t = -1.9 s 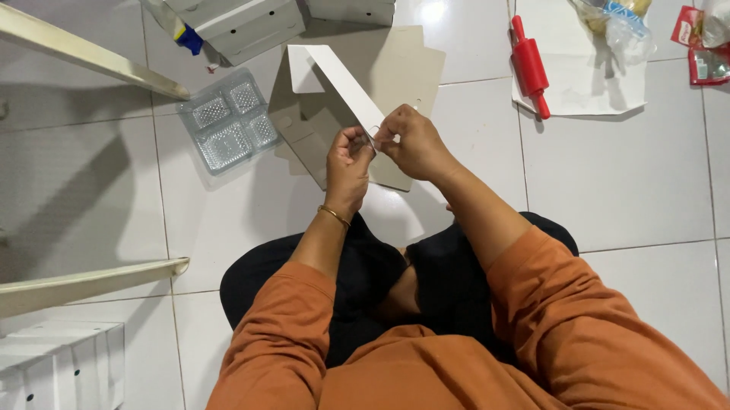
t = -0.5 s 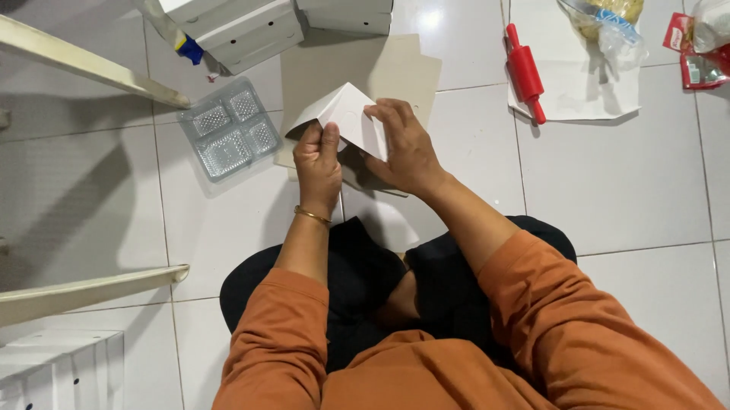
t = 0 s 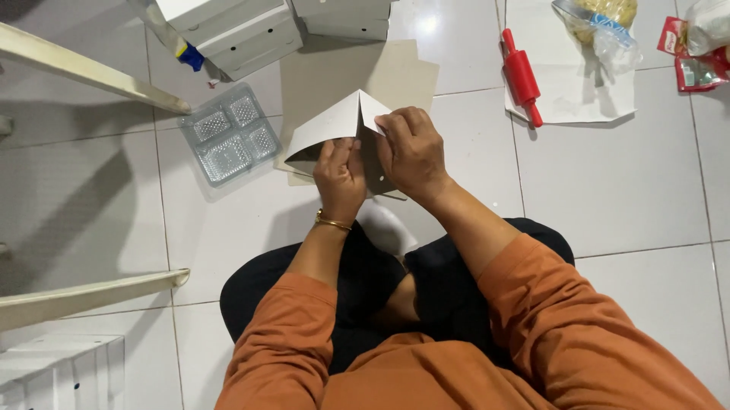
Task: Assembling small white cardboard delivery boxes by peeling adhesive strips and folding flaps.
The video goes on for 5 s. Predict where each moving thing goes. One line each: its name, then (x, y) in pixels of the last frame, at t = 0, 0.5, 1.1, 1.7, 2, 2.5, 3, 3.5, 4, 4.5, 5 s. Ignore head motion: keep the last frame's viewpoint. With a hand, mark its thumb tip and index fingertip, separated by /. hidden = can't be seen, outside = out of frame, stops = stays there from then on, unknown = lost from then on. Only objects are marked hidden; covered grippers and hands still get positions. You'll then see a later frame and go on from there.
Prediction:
white cardboard box with holes: (346, 139) (351, 157) (343, 145) (350, 141) (347, 142) (343, 135) (342, 129) (343, 133) (342, 129) (389, 91) (414, 103)
left hand: (356, 144)/(359, 145) (367, 145)/(366, 138) (362, 141)/(364, 135) (377, 137)/(373, 130) (381, 139)/(374, 135) (371, 139)/(373, 138) (364, 141)/(369, 140) (354, 137)/(343, 132) (341, 133)/(341, 134) (322, 135)/(319, 130) (339, 166)/(283, 156)
right hand: (379, 129)/(380, 123) (382, 128)/(384, 123) (381, 128)/(383, 128) (385, 127)/(386, 130) (384, 131)/(384, 133) (390, 133)/(389, 132) (379, 144)/(382, 137) (367, 150)/(370, 139) (356, 179)/(363, 121) (412, 109)/(445, 68) (450, 97)/(467, 84)

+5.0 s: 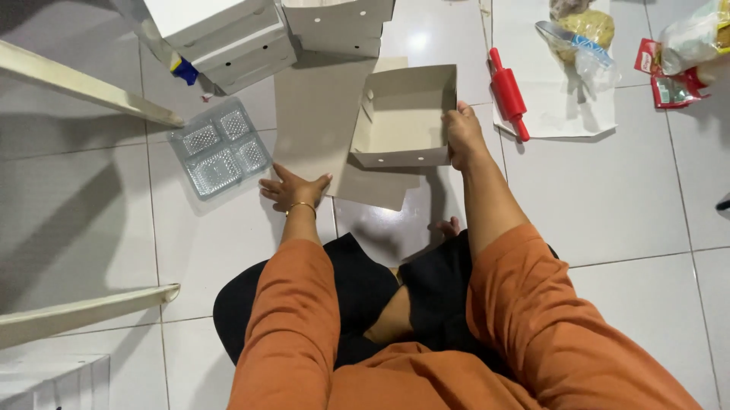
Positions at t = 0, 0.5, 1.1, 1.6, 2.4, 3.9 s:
white cardboard box with holes: (405, 116) (377, 134) (353, 105) outside (325, 15) hidden
stack of large flat cardboard blanks: (325, 123) (325, 123) (325, 123) (325, 123) (325, 123) (397, 112)
left hand: (332, 178)/(276, 168) (321, 181)/(312, 168) (315, 155)/(298, 136) (269, 13)/(251, 7) (315, 105)/(296, 102) (310, 184)/(302, 179)
right hand: (440, 111)/(456, 99) (417, 151)/(426, 127) (399, 147)/(410, 119) outside (398, 58)/(406, 50) (439, 133)/(423, 134)

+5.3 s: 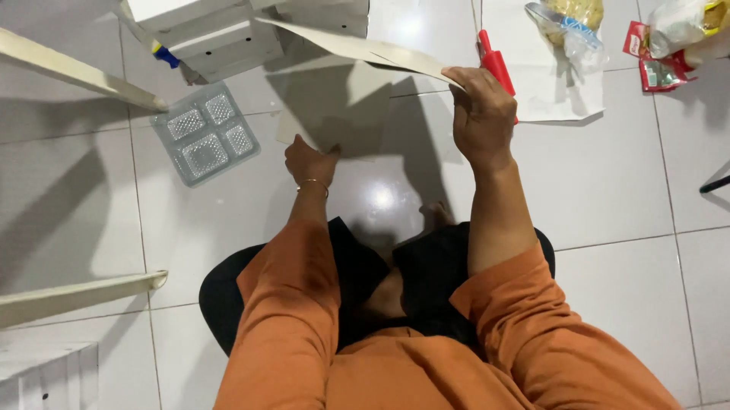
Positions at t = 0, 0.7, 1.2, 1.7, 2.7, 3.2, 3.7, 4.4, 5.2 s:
stack of large flat cardboard blanks: (365, 48) (413, 32) (398, 36) (369, 70) (412, 108) stops
small cardboard lid sheet: (331, 112) (362, 131) (368, 131) (328, 136) (342, 122) (356, 123) (350, 122) (360, 124) (363, 121)
left hand: (342, 146)/(317, 148) (372, 171)/(345, 167) (360, 169)/(319, 160) (293, 156)/(274, 149) (309, 145)/(310, 136) (322, 145)/(329, 144) (330, 145)/(336, 146) (362, 181)/(351, 153) (348, 167)/(336, 143)
right hand: (462, 85)/(447, 74) (484, 78)/(474, 68) (479, 80)/(465, 65) (427, 97)/(405, 81) (379, 168)/(383, 124) (351, 180)/(345, 164) (354, 181)/(348, 162) (361, 181)/(355, 164) (347, 160)/(345, 158)

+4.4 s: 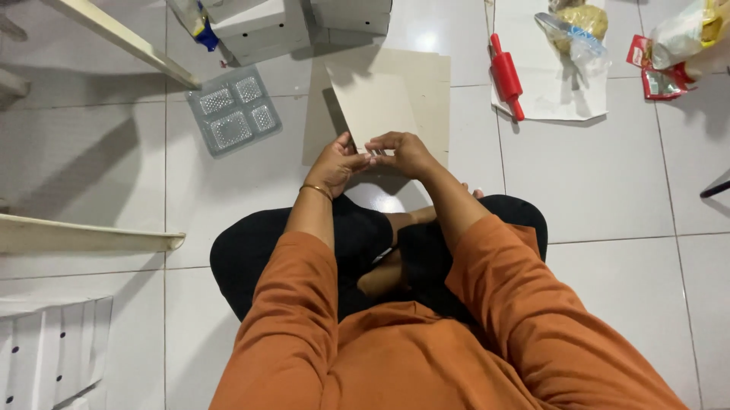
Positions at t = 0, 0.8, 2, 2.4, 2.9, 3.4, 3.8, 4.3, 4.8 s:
small cardboard lid sheet: hidden (329, 114) (361, 69) (369, 65) stops
left hand: (373, 160)/(364, 135) (360, 150)/(350, 129) (337, 125)/(339, 126) (362, 160)/(362, 147) (357, 163)/(355, 165) (356, 158)/(346, 154) (356, 156)/(338, 147) (354, 159)/(338, 148) (343, 161)/(331, 151)
right hand: (371, 163)/(367, 147) (360, 143)/(357, 142) (364, 142)/(358, 122) (370, 144)/(376, 149) (385, 161)/(389, 163) (386, 153)/(398, 153) (387, 152)/(407, 138) (369, 153)/(400, 121) (397, 151)/(416, 116)

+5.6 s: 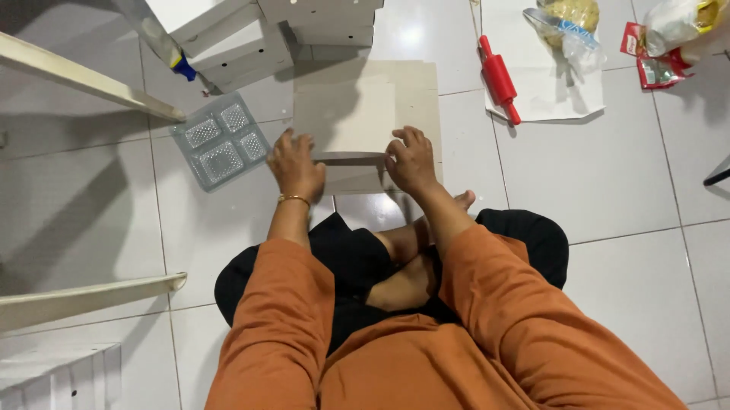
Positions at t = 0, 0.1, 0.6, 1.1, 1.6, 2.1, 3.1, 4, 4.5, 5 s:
small cardboard lid sheet: (348, 117) (344, 116) (359, 129) (365, 119) (356, 128) (355, 126) (354, 124) (372, 110) (361, 120) (344, 118)
left hand: (320, 166)/(311, 141) (353, 177)/(352, 132) (321, 162)/(317, 153) (356, 170)/(358, 148) (353, 179)/(349, 178) (338, 168)/(328, 165) (325, 169)/(318, 163) (343, 132)/(346, 129) (344, 150)/(338, 138) (329, 167)/(333, 171)
right hand: (389, 156)/(393, 155) (376, 156)/(378, 157) (411, 132)/(441, 79) (378, 144)/(387, 153) (381, 175)/(384, 174) (383, 162)/(393, 157) (366, 184)/(375, 162) (368, 150)/(379, 118) (396, 130)/(406, 142) (382, 160)/(378, 157)

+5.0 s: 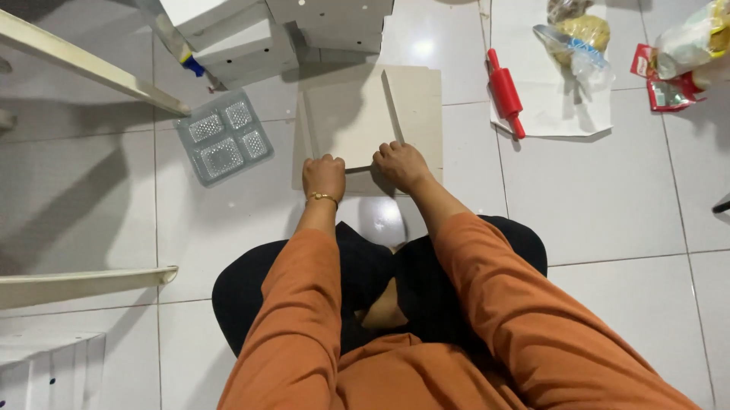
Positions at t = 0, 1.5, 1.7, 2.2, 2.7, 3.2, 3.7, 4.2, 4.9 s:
small cardboard lid sheet: (351, 120) (360, 117) (356, 115) (352, 96) (371, 89) (358, 119) (368, 121) (364, 116) (362, 115)
left hand: (334, 168)/(337, 173) (352, 162)/(330, 154) (357, 165)/(347, 139) (325, 154)/(347, 113) (326, 147)/(337, 148) (352, 159)/(358, 155) (356, 168)/(352, 171) (355, 156)/(347, 154) (352, 154)/(338, 150)
right hand: (387, 164)/(383, 161) (381, 155)/(398, 146) (386, 154)/(395, 151) (427, 109)/(440, 81) (424, 110)/(438, 87) (379, 149)/(382, 154) (395, 165)/(397, 166) (388, 148)/(394, 147) (371, 157)/(371, 139)

